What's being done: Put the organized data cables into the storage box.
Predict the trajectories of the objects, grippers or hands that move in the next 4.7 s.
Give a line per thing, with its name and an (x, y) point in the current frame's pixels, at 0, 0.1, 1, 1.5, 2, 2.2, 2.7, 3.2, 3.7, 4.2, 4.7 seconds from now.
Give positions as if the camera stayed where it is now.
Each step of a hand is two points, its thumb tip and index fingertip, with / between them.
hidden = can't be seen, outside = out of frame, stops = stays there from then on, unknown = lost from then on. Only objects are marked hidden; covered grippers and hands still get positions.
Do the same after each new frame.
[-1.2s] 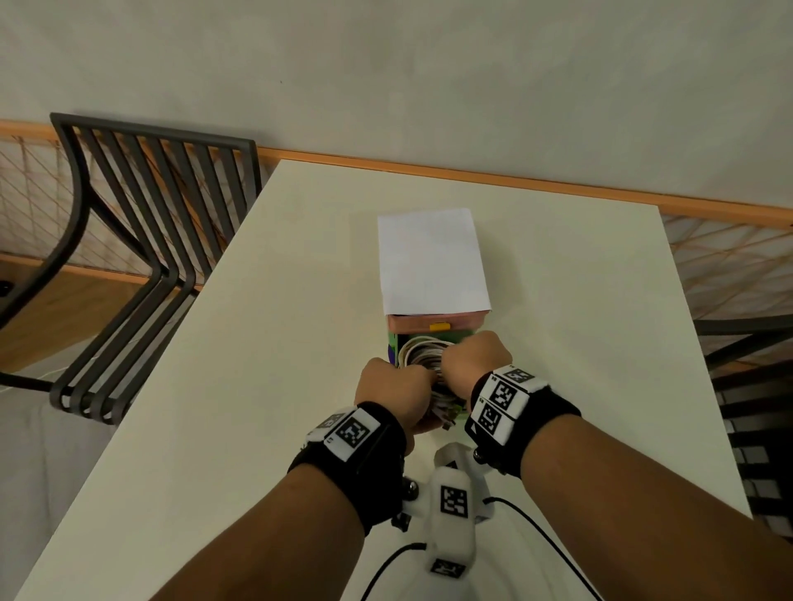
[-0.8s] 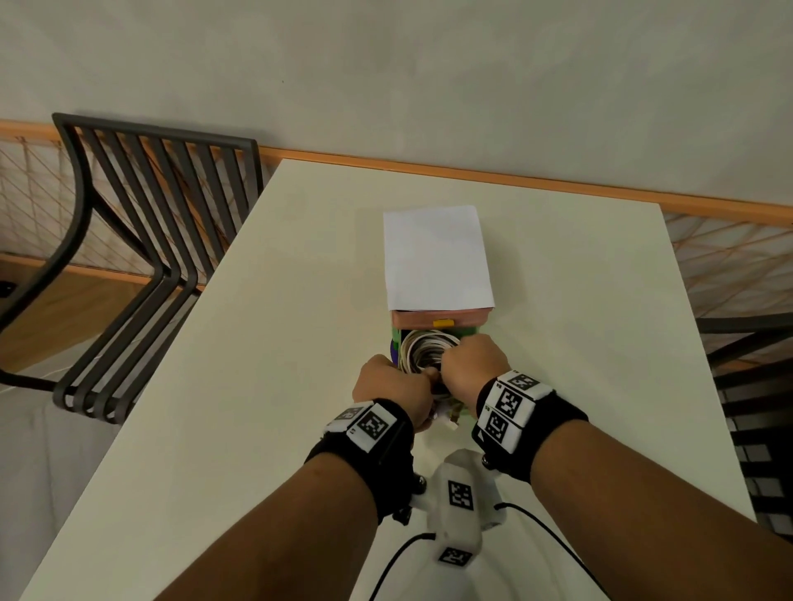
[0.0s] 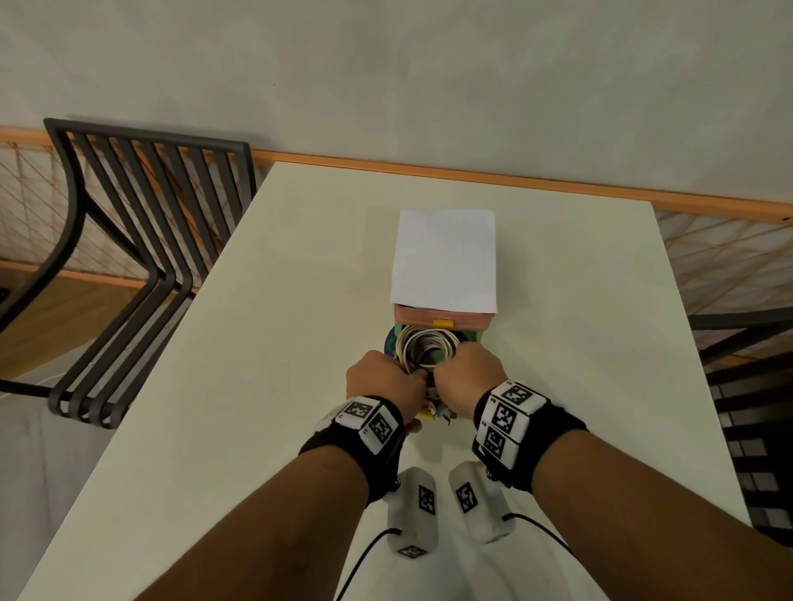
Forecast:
bundle of coiled white data cables: (430, 359) (428, 357) (434, 358) (439, 355) stops
left hand: (423, 372)/(417, 389) (422, 371)/(411, 383) (423, 378)/(421, 385) (429, 368)/(423, 369) (435, 370)/(424, 380) (430, 372)/(420, 381) (431, 379)/(422, 377) (434, 381)/(423, 397) (428, 389)/(427, 399) (420, 391)/(419, 399) (395, 392)/(422, 383)
right hand: (448, 368)/(449, 370) (452, 367)/(439, 374) (453, 371)/(454, 374) (467, 372)/(466, 386) (448, 381)/(458, 357) (443, 386)/(454, 351) (451, 374)/(457, 351) (448, 378)/(458, 346) (461, 373)/(459, 347) (457, 370)/(460, 349) (453, 366)/(461, 348)

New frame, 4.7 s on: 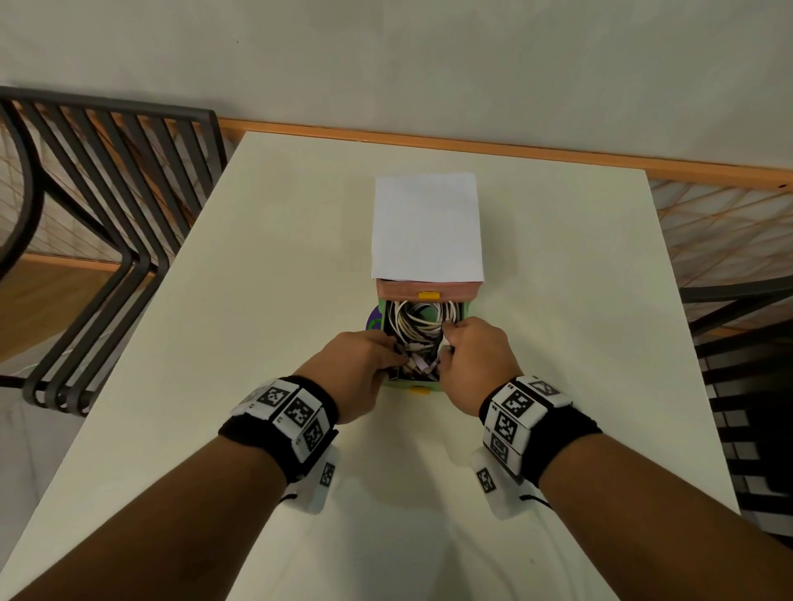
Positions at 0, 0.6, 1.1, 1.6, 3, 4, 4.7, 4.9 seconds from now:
bundle of coiled white data cables: (421, 333) (422, 332) (423, 335) (425, 335) (432, 328) (418, 314) stops
green drawer with yellow handle: (423, 347) (423, 347) (423, 347) (423, 347) (423, 347) (419, 339) (422, 328) (422, 318)
left hand: (375, 376)/(404, 366) (394, 362)/(390, 370) (415, 368)/(399, 366) (416, 362)/(410, 308) (423, 351)/(404, 303) (404, 379)/(390, 276) (404, 356)/(391, 282) (407, 333)/(389, 283)
right hand: (435, 349)/(444, 328) (443, 354)/(443, 339) (452, 350)/(450, 343) (442, 366)/(444, 316) (455, 349)/(453, 320) (449, 381)/(461, 271) (447, 356)/(453, 278) (451, 332)/(455, 291)

